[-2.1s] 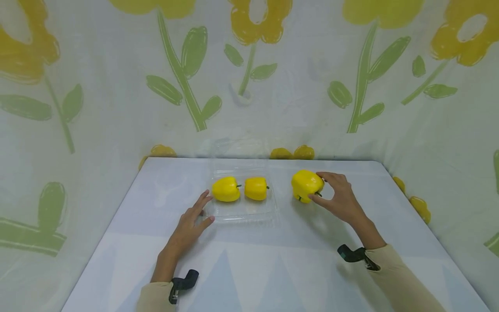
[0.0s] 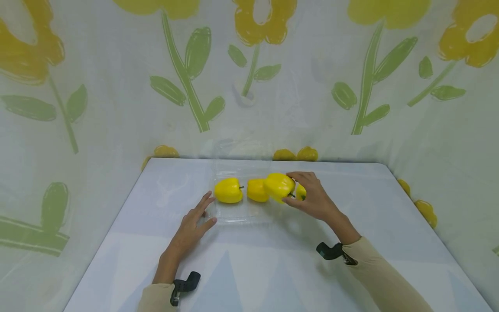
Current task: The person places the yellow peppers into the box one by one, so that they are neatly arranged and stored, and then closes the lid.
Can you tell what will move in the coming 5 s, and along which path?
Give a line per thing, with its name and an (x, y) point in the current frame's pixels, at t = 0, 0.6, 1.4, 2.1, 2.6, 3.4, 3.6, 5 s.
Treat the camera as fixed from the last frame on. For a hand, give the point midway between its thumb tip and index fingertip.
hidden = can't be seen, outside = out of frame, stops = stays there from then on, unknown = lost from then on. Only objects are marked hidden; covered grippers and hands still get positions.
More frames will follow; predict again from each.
yellow bell pepper: (279, 186) (268, 190) (253, 194) (239, 200) (231, 203) (228, 204) (229, 204) (232, 207)
right hand: (283, 189) (272, 192) (257, 196) (244, 200) (237, 203) (234, 204) (234, 204) (273, 189)

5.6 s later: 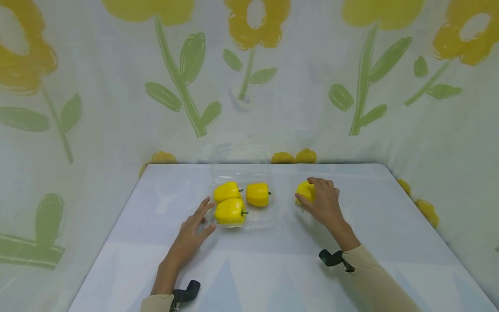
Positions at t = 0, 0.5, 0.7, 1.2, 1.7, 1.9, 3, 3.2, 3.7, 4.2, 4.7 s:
yellow bell pepper: (306, 193) (307, 194) (307, 193) (307, 192) (310, 193) (309, 194) (309, 191) (306, 191) (302, 189) (297, 189) (288, 189)
right hand: (301, 188) (309, 192) (308, 192) (307, 193) (311, 192) (311, 193) (312, 192) (310, 192) (306, 191) (302, 191) (294, 191)

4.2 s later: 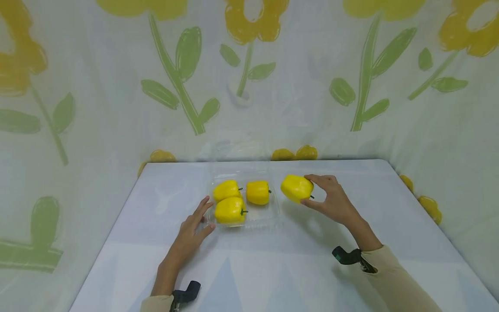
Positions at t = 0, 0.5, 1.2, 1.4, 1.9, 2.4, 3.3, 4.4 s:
yellow bell pepper: (297, 188) (289, 189) (273, 194) (268, 197) (262, 202) (262, 205) (261, 207) (257, 207)
right hand: (302, 190) (294, 190) (279, 196) (274, 198) (269, 201) (268, 205) (267, 205) (263, 206)

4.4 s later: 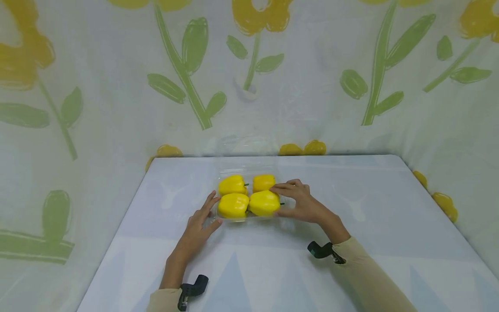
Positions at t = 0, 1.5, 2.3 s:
right hand: (270, 202) (290, 181) (283, 171)

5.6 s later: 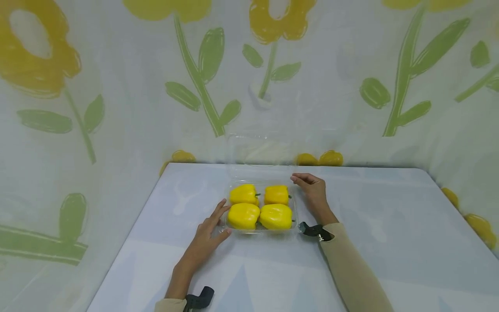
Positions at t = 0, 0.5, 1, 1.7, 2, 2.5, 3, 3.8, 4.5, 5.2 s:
right hand: (292, 176) (292, 179) (294, 182) (295, 181) (296, 180) (294, 182) (293, 184) (295, 199) (298, 220) (297, 232)

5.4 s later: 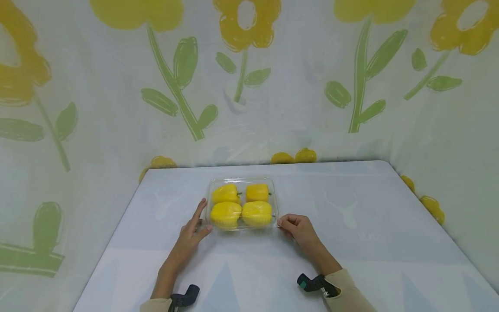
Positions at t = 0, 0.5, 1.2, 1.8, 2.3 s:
left hand: (206, 214) (206, 213) (204, 213) (206, 221) (205, 231)
right hand: (277, 225) (276, 220) (277, 211) stops

